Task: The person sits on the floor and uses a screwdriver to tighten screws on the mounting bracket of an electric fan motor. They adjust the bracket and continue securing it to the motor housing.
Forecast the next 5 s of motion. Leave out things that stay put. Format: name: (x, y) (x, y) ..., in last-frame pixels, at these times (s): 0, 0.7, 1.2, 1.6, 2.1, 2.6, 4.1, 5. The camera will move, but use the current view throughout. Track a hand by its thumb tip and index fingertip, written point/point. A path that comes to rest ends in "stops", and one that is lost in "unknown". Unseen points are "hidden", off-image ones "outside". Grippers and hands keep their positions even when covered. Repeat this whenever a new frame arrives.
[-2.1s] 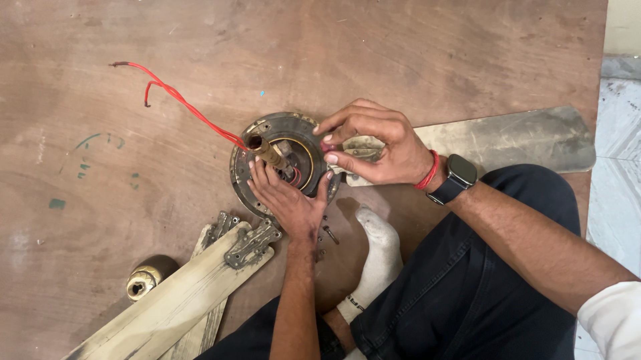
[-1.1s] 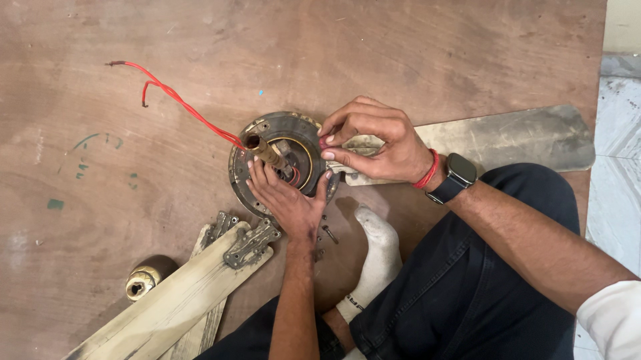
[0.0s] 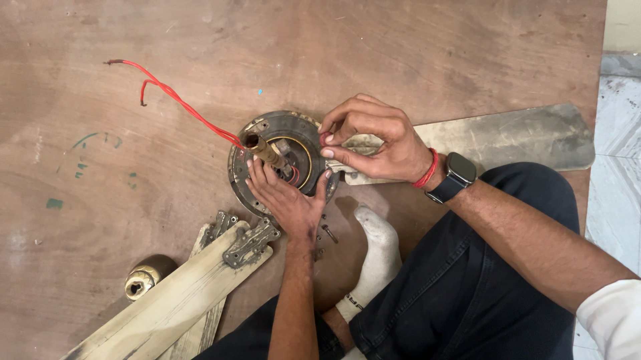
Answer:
right hand: (329, 154)/(339, 147) (329, 156)/(336, 146) (329, 155)/(335, 143) (329, 155)/(338, 143) (329, 151)/(330, 136) (330, 153)/(332, 141) stops

